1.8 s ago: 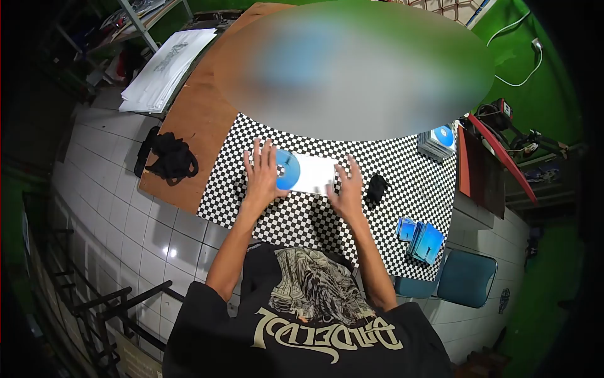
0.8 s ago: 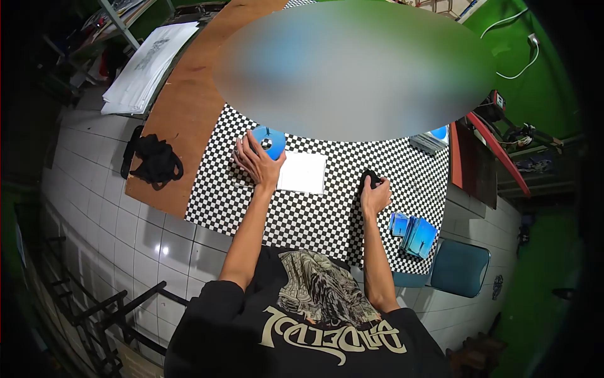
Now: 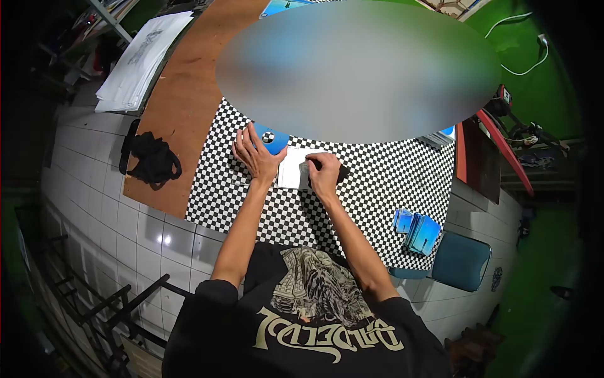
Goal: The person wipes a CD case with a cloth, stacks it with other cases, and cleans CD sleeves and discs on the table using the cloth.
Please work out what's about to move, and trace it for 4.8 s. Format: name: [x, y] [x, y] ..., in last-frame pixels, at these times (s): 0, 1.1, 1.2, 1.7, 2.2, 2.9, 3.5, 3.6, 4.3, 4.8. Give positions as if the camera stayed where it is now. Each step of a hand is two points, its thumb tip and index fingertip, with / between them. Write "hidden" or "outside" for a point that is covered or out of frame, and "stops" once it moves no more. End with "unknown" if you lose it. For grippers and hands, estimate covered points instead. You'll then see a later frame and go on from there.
black cleaning cloth: [330, 171] [333, 161] [335, 161] [334, 159] [334, 160] [328, 162] stops
right hand: [307, 163]/[310, 155] [303, 153]/[302, 148] [304, 152]/[303, 147] [307, 156]/[301, 146] [307, 158]/[298, 150] [304, 173]/[295, 166] [301, 154]/[295, 143] [300, 156]/[294, 144] [299, 158]/[294, 146] [297, 164]/[291, 150]

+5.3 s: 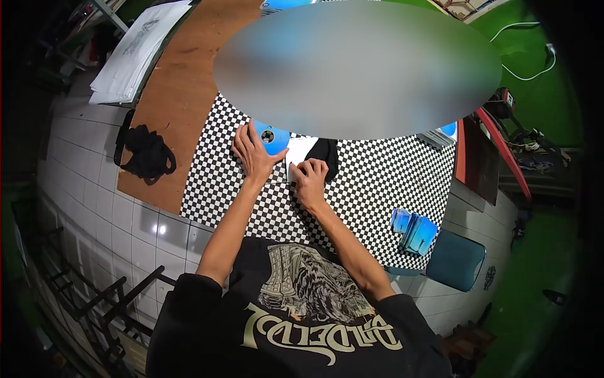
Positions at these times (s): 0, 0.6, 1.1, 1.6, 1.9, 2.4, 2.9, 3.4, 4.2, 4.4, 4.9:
black cleaning cloth: [324, 158] [318, 159] [385, 193] [369, 193] [365, 198] [363, 197] [345, 186] stops
right hand: [298, 180]/[291, 164] [325, 191]/[314, 183] [426, 190]/[426, 179] [355, 222]/[352, 217] [391, 174]/[394, 175] [377, 165]/[377, 168] [329, 157]/[328, 153] [329, 157]/[326, 150] [334, 161]/[330, 155] [333, 159]/[330, 156] [324, 168]/[321, 162]

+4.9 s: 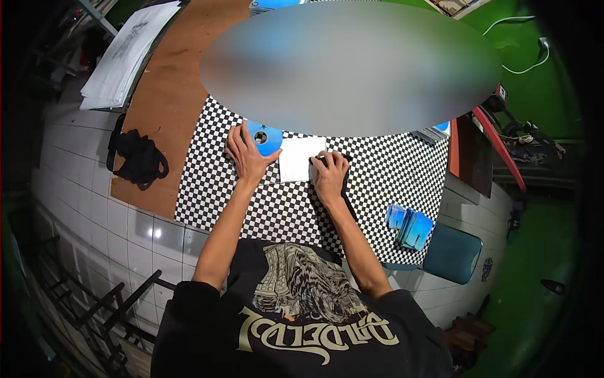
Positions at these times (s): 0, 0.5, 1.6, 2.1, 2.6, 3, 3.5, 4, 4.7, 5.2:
black cleaning cloth: [338, 187] [333, 175] [327, 177] [322, 184] [323, 183] [322, 184] [322, 184] [322, 187] [323, 197] [321, 198]
right hand: [317, 167]/[314, 161] [311, 156]/[305, 149] [294, 170]/[290, 164] [310, 148]/[305, 140] [303, 152]/[298, 143] [316, 150]/[311, 141] [321, 154]/[318, 147] [325, 162]/[324, 158] [312, 179]/[320, 175] [308, 189]/[309, 178]

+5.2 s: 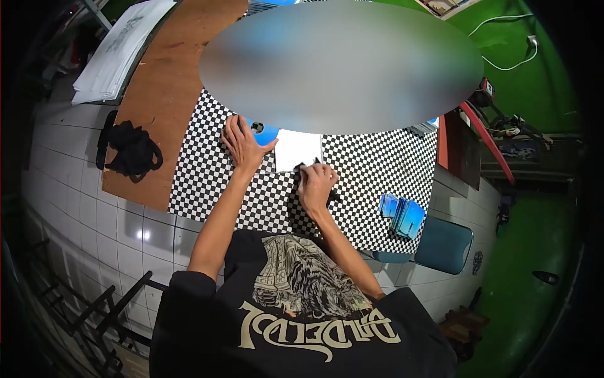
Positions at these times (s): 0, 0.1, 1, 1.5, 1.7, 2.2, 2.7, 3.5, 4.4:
black cleaning cloth: [316, 186] [315, 183] [315, 181] [315, 175] [316, 173] [313, 174] [330, 167] [321, 162] [328, 162]
right hand: [303, 177]/[304, 167] [304, 171]/[303, 160] [304, 167]/[299, 161] [296, 170]/[289, 166] [299, 168]/[292, 163] [291, 178]/[286, 173] [339, 145]/[334, 145] [321, 148]/[317, 140] [321, 161]/[318, 157]

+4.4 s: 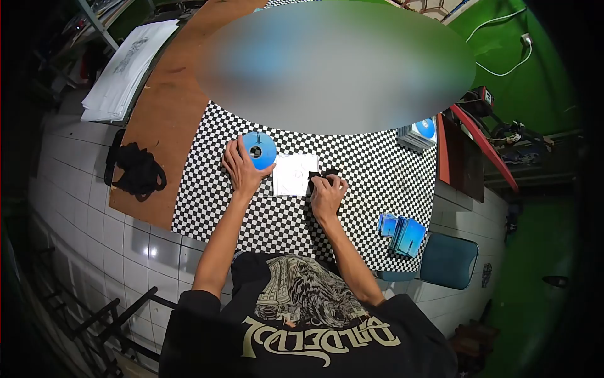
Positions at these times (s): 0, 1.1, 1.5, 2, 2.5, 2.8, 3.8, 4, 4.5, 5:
blue compact disc: [256, 151] [256, 151] [256, 151] [256, 151] [257, 152] [256, 152] [251, 150] [241, 146] [242, 159] [248, 167]
black cleaning cloth: [324, 184] [307, 174] [309, 177] [312, 179] [312, 176] [311, 175] [311, 176] [307, 172] stops
right hand: [317, 183]/[314, 179] [283, 163]/[280, 157] [282, 174]/[282, 168] [291, 163]/[289, 155] [285, 167]/[282, 156] [284, 168]/[280, 158] [288, 161]/[289, 154] [279, 156]/[281, 150] [275, 164]/[274, 155] [277, 174]/[274, 162]

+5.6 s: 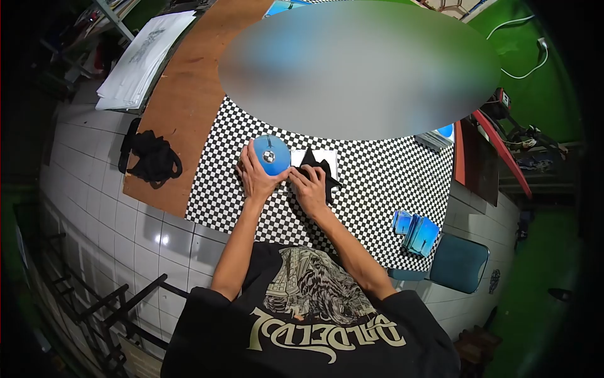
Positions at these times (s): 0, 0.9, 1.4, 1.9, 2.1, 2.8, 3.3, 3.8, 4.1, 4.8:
blue compact disc: [269, 156] [266, 149] [266, 150] [266, 150] [266, 149] [266, 149] [269, 150] [268, 147] [294, 149] [314, 159]
black cleaning cloth: [319, 174] [341, 185] [322, 170] [322, 167] [323, 164] [323, 165] [329, 173] [361, 183] stops
left hand: [291, 169]/[251, 140] [288, 161]/[248, 133] [288, 160]/[248, 133] [288, 160]/[247, 133] [289, 161]/[248, 134] [287, 160]/[249, 133] [290, 163]/[254, 133] [288, 161]/[250, 130] [303, 171]/[277, 127] [306, 183]/[316, 131]
right hand: [296, 185]/[292, 173] [336, 164]/[331, 161] [299, 154]/[298, 148] [302, 157]/[299, 149] [302, 158]/[299, 151] [302, 173]/[297, 165] [321, 194]/[316, 189] [358, 187]/[353, 186] [344, 193]/[340, 190] [337, 182]/[336, 176]

